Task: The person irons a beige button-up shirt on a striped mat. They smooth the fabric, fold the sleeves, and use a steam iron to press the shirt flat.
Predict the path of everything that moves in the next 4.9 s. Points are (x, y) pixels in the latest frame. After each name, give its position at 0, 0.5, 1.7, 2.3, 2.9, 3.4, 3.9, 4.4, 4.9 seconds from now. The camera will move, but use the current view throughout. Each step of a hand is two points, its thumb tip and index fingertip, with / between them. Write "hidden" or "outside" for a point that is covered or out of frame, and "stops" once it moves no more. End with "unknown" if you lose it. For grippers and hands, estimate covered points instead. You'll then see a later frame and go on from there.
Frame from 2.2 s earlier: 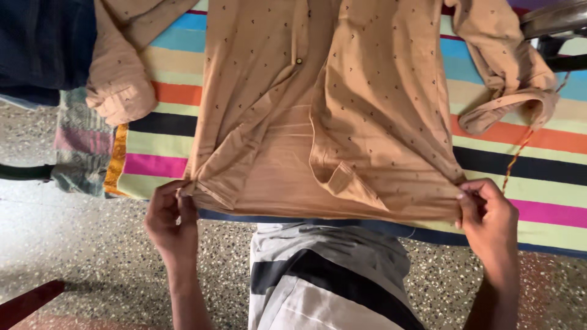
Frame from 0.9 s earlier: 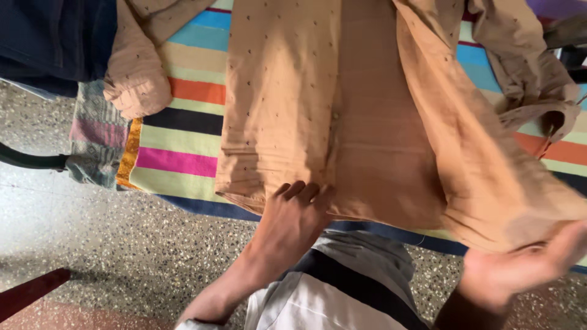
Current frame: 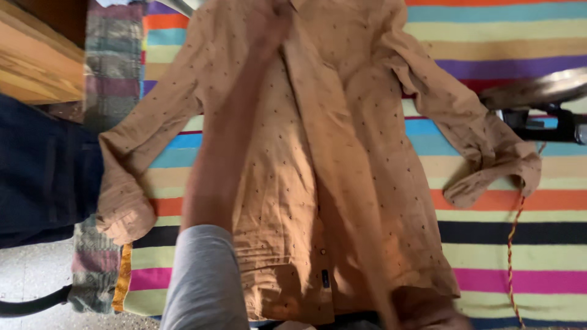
beige patterned button-up shirt: (312, 147) (311, 148) (284, 9) (298, 161) (296, 156) (270, 159) (280, 151) (281, 145) (280, 152)
left hand: (282, 9)/(280, 11) (257, 41)/(252, 35) (77, 60)/(77, 63) (169, 274)/(159, 250) (135, 144)/(126, 131) (174, 193)/(155, 183) (180, 95)/(171, 82) (165, 91)/(166, 80) (239, 102)/(243, 88)
right hand: (383, 324)/(376, 308) (367, 270)/(362, 251) unknown

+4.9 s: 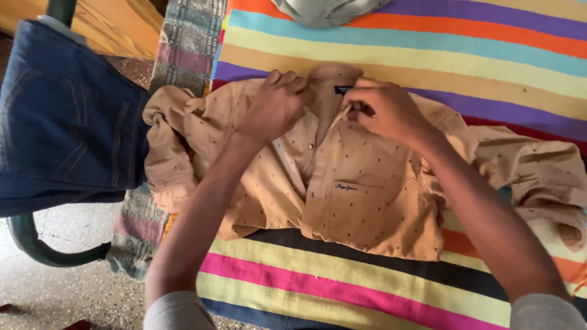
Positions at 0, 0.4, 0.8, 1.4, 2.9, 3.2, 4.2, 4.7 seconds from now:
beige patterned button-up shirt: (330, 165) (320, 163) (319, 165) (307, 159) (313, 164) (313, 164) (327, 153) (324, 160)
steel iron with black handle: (582, 171) (582, 171) (582, 171) (582, 171) (582, 171) outside outside outside
left hand: (304, 106)/(313, 93) (295, 138)/(292, 127) (324, 212)/(305, 172) (211, 209)/(194, 209) (455, 283)/(465, 278) (516, 282)/(539, 265) (519, 230)/(539, 208) (534, 278)/(553, 269)
right hand: (353, 114)/(345, 100) (357, 121)/(355, 100) (312, 114)/(319, 78) (357, 69)/(359, 55) outside outside outside (540, 260)/(535, 252)

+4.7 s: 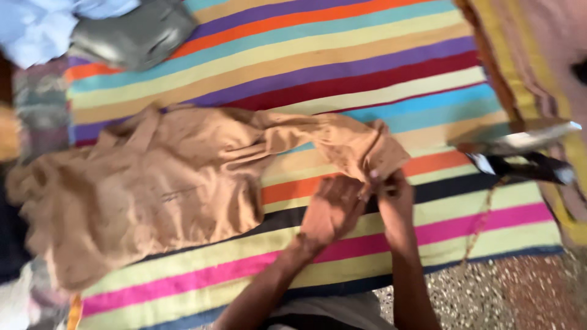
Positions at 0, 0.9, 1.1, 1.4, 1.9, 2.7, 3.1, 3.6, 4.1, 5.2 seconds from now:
beige patterned button-up shirt: (165, 183) (169, 204) (170, 198) (166, 190) (191, 177) (197, 177) (175, 176) (169, 193) (189, 181) (181, 186)
left hand: (354, 195)/(359, 181) (195, 172)/(198, 163) (191, 168)/(193, 156) (214, 115)/(217, 105) (250, 105)/(253, 94) (100, 132)/(97, 119) (87, 261)/(82, 269) (115, 268)/(87, 285) (228, 206)/(221, 199) (370, 65)/(365, 26)
right hand: (378, 175)/(380, 170) (409, 252)/(402, 236) (370, 205)/(375, 191) (290, 176)/(300, 170) (338, 132)/(355, 126) (272, 152)/(276, 147) (249, 226)/(241, 211) (268, 237)/(259, 234) (373, 182)/(389, 164) unknown

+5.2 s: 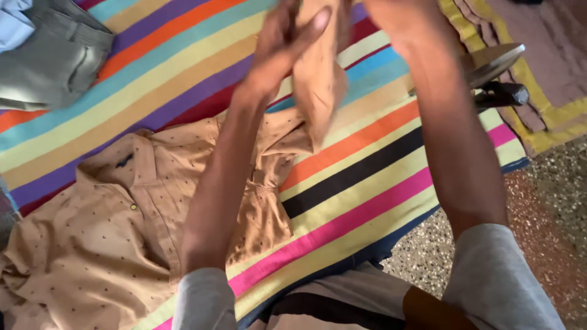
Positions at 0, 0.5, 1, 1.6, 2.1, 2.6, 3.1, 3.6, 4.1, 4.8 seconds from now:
beige patterned button-up shirt: (170, 215) (175, 197) (181, 199) (178, 196) (171, 193) (170, 180) (169, 172) (169, 178) (170, 176) (170, 183)
left hand: (335, 34)/outside (319, 137)/(321, 124) (328, 120)/(335, 108) (339, 88)/(326, 86) (354, 60)/(337, 65) (344, 76)/(343, 64) (347, 63)/(338, 50) (332, 58)/(332, 37) (338, 63)/(334, 51) (337, 64)/(333, 42)

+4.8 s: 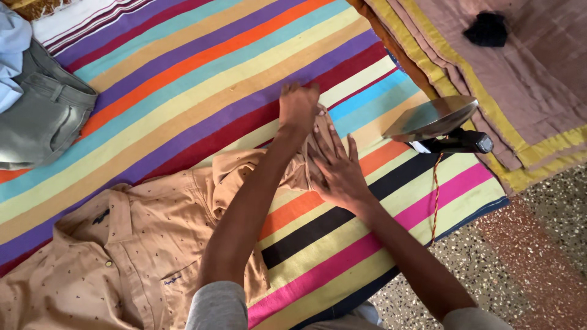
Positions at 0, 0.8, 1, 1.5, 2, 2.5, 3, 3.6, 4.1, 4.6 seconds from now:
beige patterned button-up shirt: (147, 255) (137, 268) (137, 268) (137, 268) (158, 252) (178, 229) (189, 221) (187, 226) (182, 233) (188, 228)
steel iron with black handle: (438, 127) (438, 127) (430, 146) (391, 184) (349, 210) (363, 176) (373, 174) (361, 176) (353, 175) (361, 175)
left hand: (319, 109)/(312, 89) (341, 241)/(346, 211) (348, 243)/(351, 216) (292, 220)/(297, 205) (345, 166)/(353, 160) (348, 185)/(346, 176) (353, 187)/(349, 178) (353, 185)/(351, 178) (349, 193)/(346, 184) (350, 187)/(345, 173)
right hand: (312, 176)/(309, 146) (423, 163)/(454, 161) (438, 152)/(449, 144) (409, 172)/(430, 175) (356, 226)/(378, 228) (359, 225)/(379, 223) (373, 225)/(391, 232) (363, 234)/(379, 230) (347, 225)/(360, 222) (357, 222)/(370, 228)

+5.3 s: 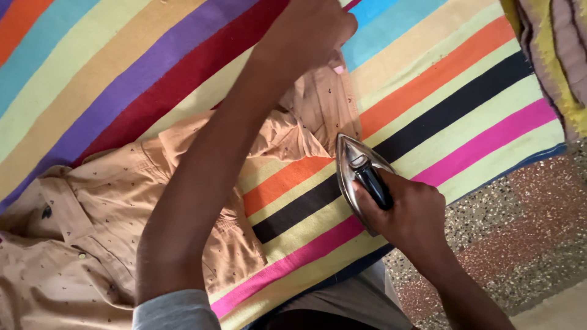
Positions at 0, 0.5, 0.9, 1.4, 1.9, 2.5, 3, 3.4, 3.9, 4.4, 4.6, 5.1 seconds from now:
steel iron with black handle: (365, 182) (371, 177) (367, 175) (370, 166) (365, 140) (359, 144) (352, 113) (367, 139) (373, 127) (371, 165) (366, 146) (413, 148)
left hand: (340, 70)/(330, 42) (330, 36)/(310, 27) (340, 33)/(326, 21) (336, 39)/(326, 29) (334, 28)/(322, 11) (331, 31)/(315, 20) (330, 8)/outside (311, 134)/(319, 120) (319, 169)/(321, 143) (314, 170)/(317, 145) (314, 166)/(316, 140) (311, 169)/(315, 145)
right hand: (356, 186)/(372, 187) (361, 180)/(380, 183) (357, 181)/(377, 182) (364, 176)/(380, 166) (358, 136)/(382, 145) (351, 145)/(364, 138) (341, 98)/(367, 113) (357, 124)/(381, 137) (369, 107)/(394, 125) (363, 163)/(389, 168) (362, 134)/(383, 147) (413, 122)/(441, 141)

